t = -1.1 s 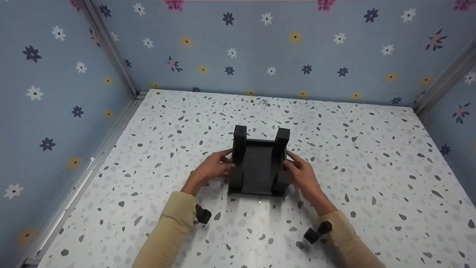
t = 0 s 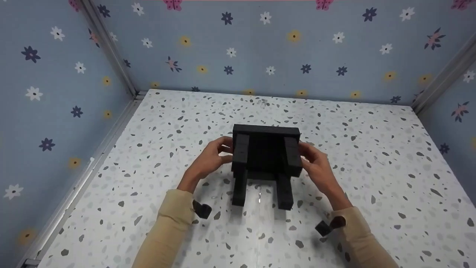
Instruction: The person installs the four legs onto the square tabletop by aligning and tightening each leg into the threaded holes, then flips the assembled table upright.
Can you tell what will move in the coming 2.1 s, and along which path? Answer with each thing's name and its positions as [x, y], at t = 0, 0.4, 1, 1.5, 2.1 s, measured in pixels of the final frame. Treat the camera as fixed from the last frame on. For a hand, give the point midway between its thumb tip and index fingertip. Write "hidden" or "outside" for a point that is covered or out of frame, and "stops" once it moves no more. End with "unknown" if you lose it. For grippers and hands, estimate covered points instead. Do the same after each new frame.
left hand: [232, 147] [236, 142] stops
right hand: [287, 146] [294, 144] [298, 146] [299, 153] unknown

